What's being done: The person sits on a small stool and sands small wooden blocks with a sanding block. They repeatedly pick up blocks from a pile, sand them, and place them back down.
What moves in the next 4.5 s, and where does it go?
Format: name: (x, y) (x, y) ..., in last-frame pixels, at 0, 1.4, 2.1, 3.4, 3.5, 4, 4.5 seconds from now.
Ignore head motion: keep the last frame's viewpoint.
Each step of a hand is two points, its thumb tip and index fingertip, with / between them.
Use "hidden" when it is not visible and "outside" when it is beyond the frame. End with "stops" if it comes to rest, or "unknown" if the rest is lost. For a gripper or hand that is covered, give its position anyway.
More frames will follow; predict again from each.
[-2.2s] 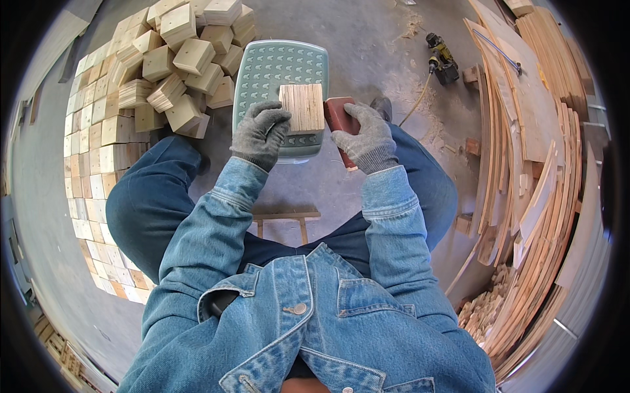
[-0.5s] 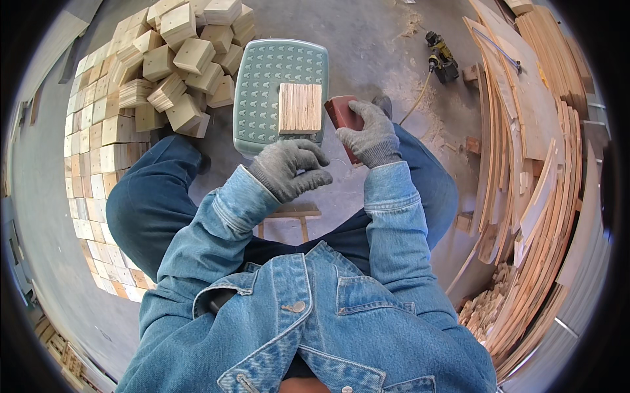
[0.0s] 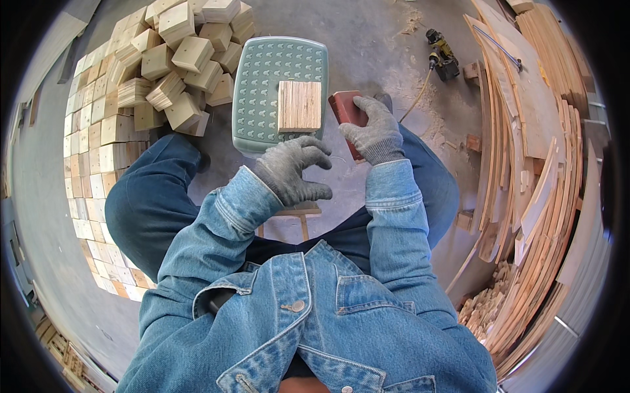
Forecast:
red sanding block: (348, 120) (334, 125) (333, 129) (315, 69) (318, 91) (306, 70) (313, 146)
layered wooden block: (299, 106) (307, 106) (317, 107) (311, 108) (312, 109) (309, 109) (322, 105)
left hand: (320, 194)/(323, 167) (316, 133)/(293, 85) (312, 132)/(296, 85) (316, 130)/(296, 84) (316, 129)/(297, 84) (317, 131)/(299, 82) (320, 128)/(302, 85)
right hand: (342, 129)/(359, 100) (322, 147)/(330, 114) (321, 146)/(330, 114) (308, 84)/(313, 57) (308, 106)/(312, 76) (298, 87)/(302, 59) (305, 165)/(306, 135)

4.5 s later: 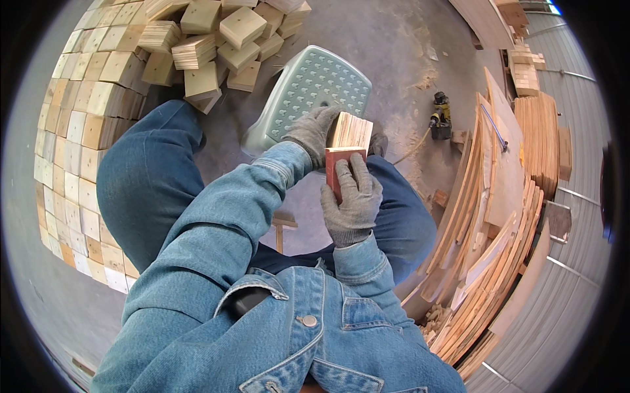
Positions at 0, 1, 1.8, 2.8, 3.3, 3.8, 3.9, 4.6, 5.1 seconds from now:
red sanding block: (344, 172) (360, 130) (361, 136) (375, 111) (363, 169) (376, 134) (365, 161) (374, 112) (361, 146)
right hand: (329, 186)/(342, 161) (349, 139)/(361, 117) (349, 146)/(362, 123) (365, 122)/(381, 102) (352, 180)/(366, 158) (362, 145)/(376, 121) (353, 173)/(368, 149) (363, 123)/(377, 102) (351, 157)/(364, 133)

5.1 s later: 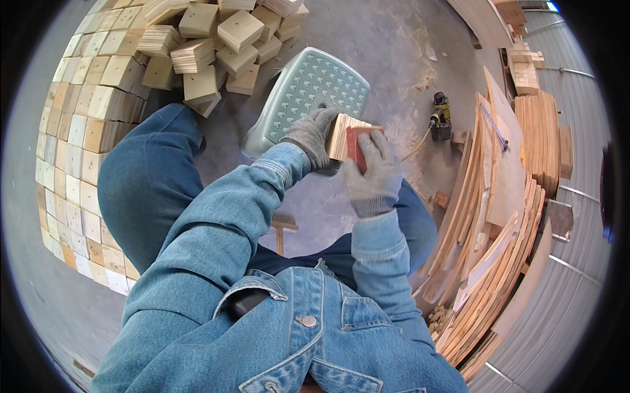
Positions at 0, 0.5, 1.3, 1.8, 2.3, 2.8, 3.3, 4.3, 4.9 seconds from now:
red sanding block: (361, 149) (373, 135) (363, 152) (364, 153) (362, 152) (364, 154) (365, 161) (330, 176) (340, 169)
layered wooden block: (345, 137) (346, 141) (340, 139) (342, 140) (336, 138) (337, 139) (338, 140) (304, 131) (297, 146)
left hand: (339, 159)/(337, 113) (339, 162)/(339, 114) (335, 140)/(343, 116) (334, 138)/(350, 118) (335, 133)/(343, 108) (334, 137)/(336, 115) (338, 135)/(324, 107) (313, 160)/(297, 101) (291, 171)/(292, 115)
right hand: (351, 160)/(364, 136) (360, 142)/(377, 120) (348, 165)/(365, 143) (348, 166)/(366, 142) (347, 166)/(367, 142) (348, 166)/(368, 143) (357, 163)/(379, 146) (325, 183)/(328, 159) (339, 172)/(348, 144)

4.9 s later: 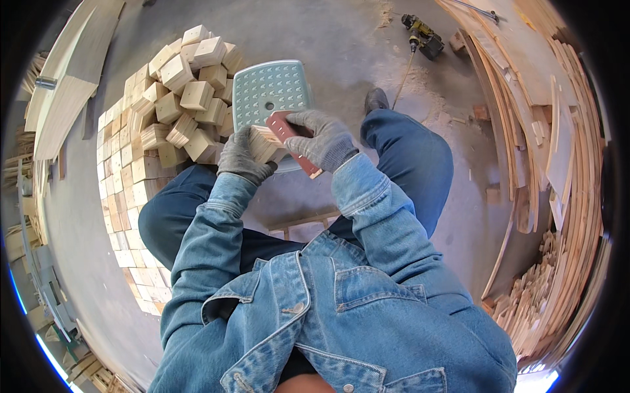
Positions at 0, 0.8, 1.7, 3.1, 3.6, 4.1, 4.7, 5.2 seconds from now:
red sanding block: (292, 142) (288, 147) (306, 144) (359, 108) (355, 117) (355, 122) (350, 127) (350, 129)
layered wooden block: (266, 145) (275, 158) (273, 162) (113, 156) (151, 229) (199, 237) (202, 242) (199, 243)
left hand: (273, 167)/(247, 128) (283, 183)/(259, 136) (265, 176)/(259, 134) (102, 173)/(101, 152) (144, 228)/(136, 224) (205, 238)/(191, 235) (208, 248)/(187, 240) (207, 247)/(182, 233)
right hand: (287, 145)/(289, 119) (285, 152)/(284, 126) (301, 151)/(296, 122) (352, 106)/(354, 81) (350, 114)/(350, 91) (348, 121)/(348, 100) (344, 126)/(343, 104) (344, 127)/(343, 105)

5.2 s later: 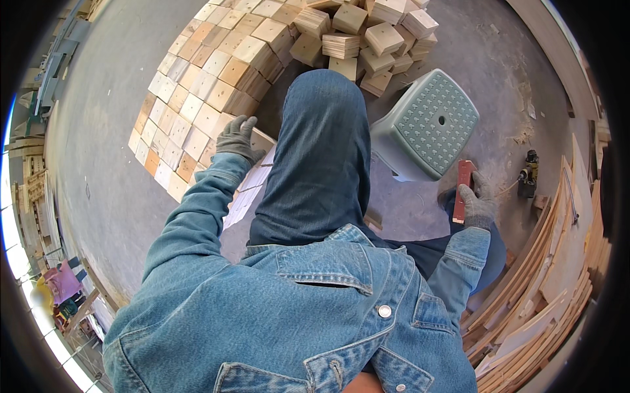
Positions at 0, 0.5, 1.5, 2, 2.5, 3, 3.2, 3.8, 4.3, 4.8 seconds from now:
red sanding block: (462, 192) (460, 192) (457, 192) (456, 192) (453, 191) (450, 192) (447, 189) (449, 186) (448, 183) (449, 179)
left hand: (263, 152)/(252, 119) (264, 157)/(265, 130) (260, 146)/(258, 128) (290, 168)/(292, 151) (274, 149)/(269, 140) (275, 146)/(269, 141) (275, 143)/(271, 134) (260, 102)/(255, 91) (296, 33)/(285, 17) (338, 104)/(325, 85)
right hand: (461, 187)/(473, 173) (457, 187)/(469, 173) (454, 189)/(466, 173) (452, 190)/(463, 173) (450, 191)/(461, 174) (448, 191)/(459, 174) (446, 188)/(457, 171) stops

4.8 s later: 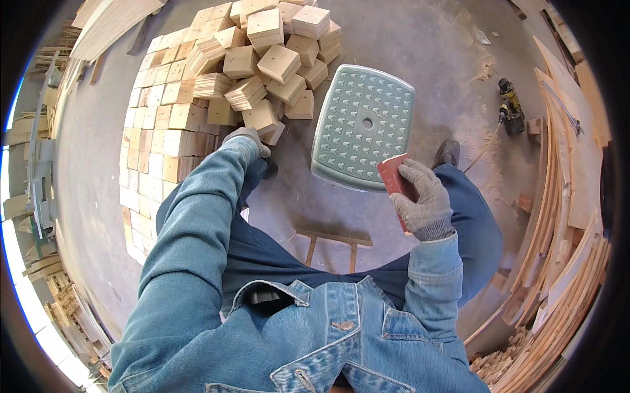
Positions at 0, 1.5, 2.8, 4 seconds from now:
red sanding block: (399, 189) (390, 179) (398, 187) (409, 179)
layered wooden block: (261, 118) (264, 121) (343, 132) (377, 144)
left hand: (267, 156)/(250, 141) (275, 132)/(244, 123) (335, 140)/(328, 121) (376, 157)/(364, 119)
right hand: (395, 197)/(403, 169) (390, 197)/(396, 168) (398, 198)/(407, 169) (397, 189)/(413, 161)

